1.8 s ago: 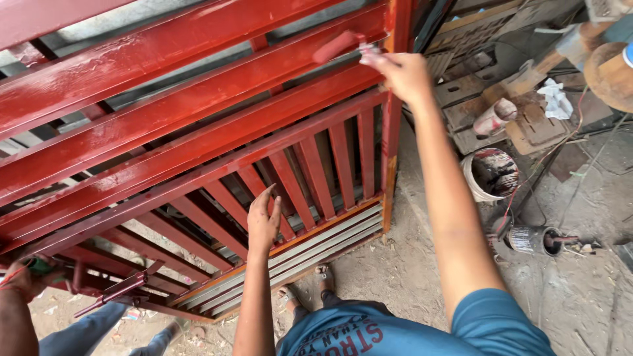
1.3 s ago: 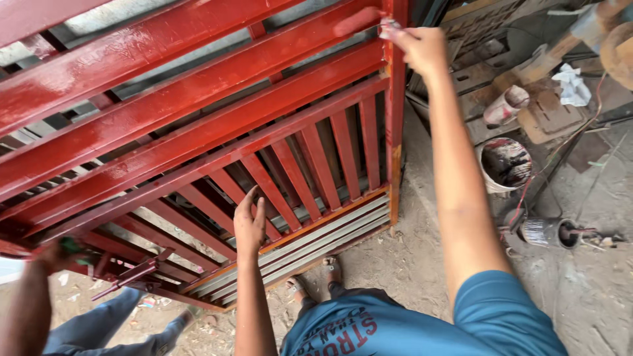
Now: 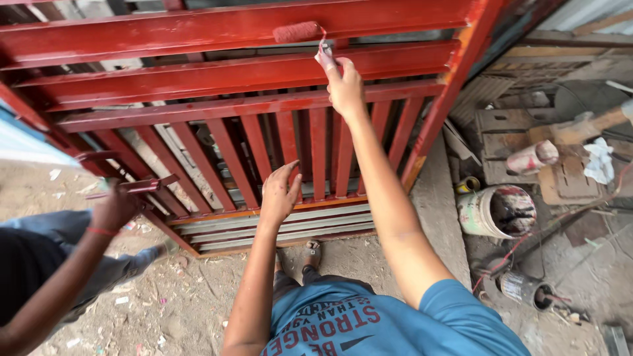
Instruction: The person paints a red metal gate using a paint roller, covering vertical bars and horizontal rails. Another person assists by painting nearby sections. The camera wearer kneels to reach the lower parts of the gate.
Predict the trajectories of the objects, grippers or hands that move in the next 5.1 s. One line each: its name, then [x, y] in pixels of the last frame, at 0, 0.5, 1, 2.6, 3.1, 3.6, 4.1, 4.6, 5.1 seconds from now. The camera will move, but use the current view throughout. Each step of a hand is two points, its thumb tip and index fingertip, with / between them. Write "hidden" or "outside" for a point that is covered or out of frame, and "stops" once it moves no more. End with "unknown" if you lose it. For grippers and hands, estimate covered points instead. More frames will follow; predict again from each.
small paint roller with red sleeve and pale pink handle: [323, 47] [296, 48] [306, 44] [384, 89] [385, 49] [385, 4] outside outside outside
left hand: [299, 175]/[294, 161] [270, 171]/[267, 157] [268, 167]/[267, 153] [220, 206]/[218, 195] [199, 223]/[198, 213] [208, 213]/[206, 201] [224, 196]/[223, 184] [287, 124]/[285, 104] [290, 118]/[291, 100]
right hand: [329, 60]/[333, 59] [298, 51]/[301, 67] [310, 54]/[315, 66] [378, 114]/[386, 109] unknown

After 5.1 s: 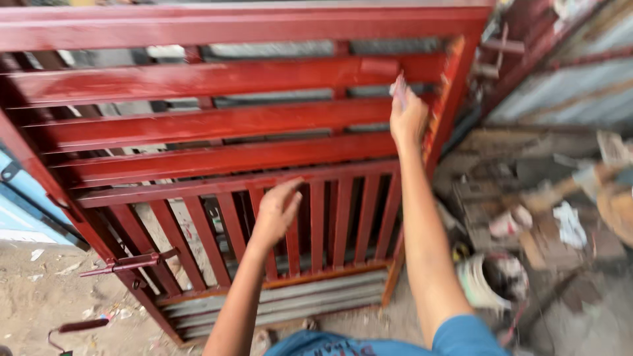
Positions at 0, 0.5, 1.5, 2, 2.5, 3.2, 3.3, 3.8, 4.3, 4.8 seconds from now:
small paint roller with red sleeve and pale pink handle: [400, 82] [321, 91] [303, 86] [285, 75] [285, 93] [281, 92] [284, 84] [313, 86] [339, 85] [374, 91]
left hand: [298, 195]/[298, 179] [280, 197]/[281, 182] [240, 208]/[240, 189] [234, 208]/[235, 190] [235, 207]/[239, 191] [232, 204]/[236, 189] [236, 206]/[240, 189] [245, 209]/[248, 194] [266, 207]/[268, 191] [313, 207]/[312, 193]
right hand: [390, 98]/[392, 88] [324, 104]/[324, 95] [303, 94]/[304, 95] [283, 91]/[284, 86] [280, 103]/[284, 105] [281, 103]/[283, 93] [279, 102]/[287, 92] [311, 96]/[314, 92] [336, 100]/[338, 94] [373, 102]/[377, 97]

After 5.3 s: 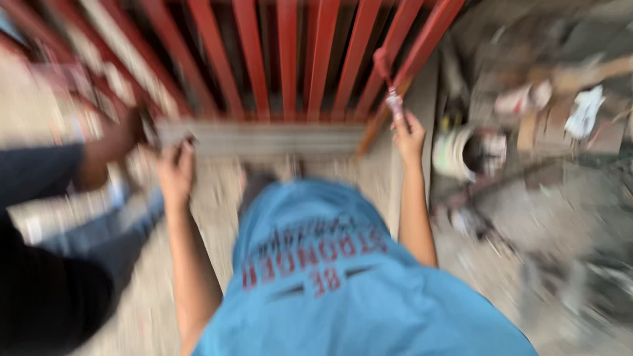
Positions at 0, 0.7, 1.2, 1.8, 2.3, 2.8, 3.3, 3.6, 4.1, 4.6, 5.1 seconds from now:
small paint roller with red sleeve and pale pink handle: [393, 94] [375, 127] [381, 128] [381, 165] [406, 166] [397, 132] [398, 123] [434, 111] outside outside outside
left hand: [191, 143]/[187, 132] [214, 151]/[209, 142] [204, 173]/[200, 167] [236, 183]/[236, 173] [273, 177]/[273, 166] [349, 161]/[350, 153] [367, 143]/[367, 137] [368, 123]/[368, 116] [334, 99]/[336, 89] [320, 84]/[323, 75] [317, 78]/[319, 70]
right hand: [401, 112]/[401, 103] [375, 134]/[375, 125] [380, 147]/[382, 143] [392, 186]/[384, 182] [407, 188]/[418, 180] [400, 152]/[409, 144] [395, 142]/[400, 138] [428, 131]/[414, 129] [456, 16]/[444, 14] [453, 13]/[441, 10] [440, 10]/[448, 6]

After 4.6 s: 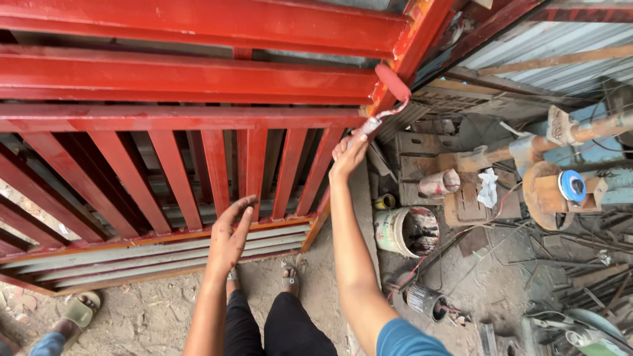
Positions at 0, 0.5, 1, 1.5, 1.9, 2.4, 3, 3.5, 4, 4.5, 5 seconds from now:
small paint roller with red sleeve and pale pink handle: [377, 119] [374, 110] [375, 121] [390, 144] [369, 145] [372, 131] [355, 153] [357, 157] [337, 150] [392, 108] [397, 83]
left hand: [250, 209]/[253, 197] [246, 205]/[249, 193] [247, 197]/[251, 186] [258, 194]/[261, 183] [267, 192]/[269, 181] [255, 193]/[257, 182] [270, 188]/[273, 177] [249, 191]/[253, 179] [259, 198]/[262, 186] [277, 192]/[278, 177] [254, 193]/[255, 179]
right hand: [368, 130]/[358, 127] [357, 128]/[363, 123] [362, 132]/[359, 129] [368, 157]/[361, 152] [356, 156]/[363, 150] [352, 150]/[359, 145] [343, 165]/[349, 163] [348, 168]/[337, 165] [329, 166]/[318, 166] [374, 132]/[368, 129] [378, 114]/[377, 110]

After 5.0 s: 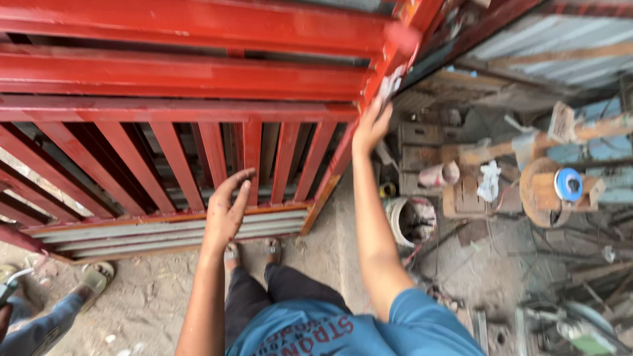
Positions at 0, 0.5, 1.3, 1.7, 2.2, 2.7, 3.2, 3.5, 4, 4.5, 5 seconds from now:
small paint roller with red sleeve and pale pink handle: [394, 77] [380, 83] [399, 73] [390, 63] [381, 71] [406, 85] [435, 10] [425, 3] [423, 13] [434, 2] [456, 42]
left hand: [248, 183]/[250, 169] [244, 180]/[247, 167] [274, 170]/[277, 158] [279, 169]/[282, 157] [271, 171]/[274, 159] [268, 175]/[271, 161] [273, 165]/[275, 153] [276, 162]/[279, 149] [263, 160]/[267, 148] [252, 168]/[256, 155] [244, 169]/[249, 156]
right hand: [374, 108]/[373, 104] [359, 105]/[360, 101] [374, 99]/[372, 93] [368, 91]/[371, 85] [363, 83]/[368, 81] [378, 99]/[369, 96] [406, 40]/[398, 39] [400, 34]/[412, 32] [401, 30]/[395, 34] [411, 35]/[422, 31] [420, 73]/[423, 63]

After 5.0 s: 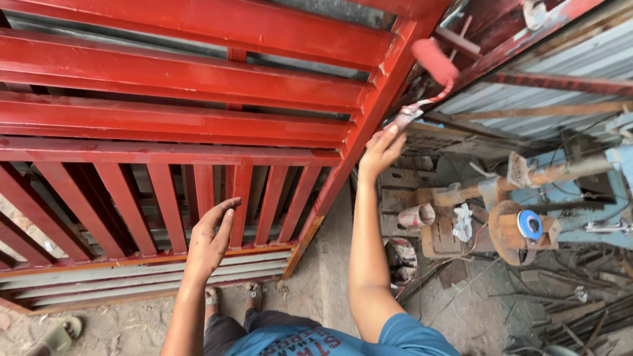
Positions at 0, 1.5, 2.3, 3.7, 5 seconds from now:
small paint roller with red sleeve and pale pink handle: [417, 106] [352, 169] [358, 257] [331, 201] [319, 218]
left hand: [232, 211]/[237, 199] [291, 259]/[293, 249] [301, 311]/[303, 297] [283, 227]/[286, 213] [286, 254]/[282, 251]
right hand: [390, 129]/[392, 121] [345, 188]/[361, 175] [348, 272]/[345, 263] [324, 216]/[330, 211] [312, 232]/[319, 230]

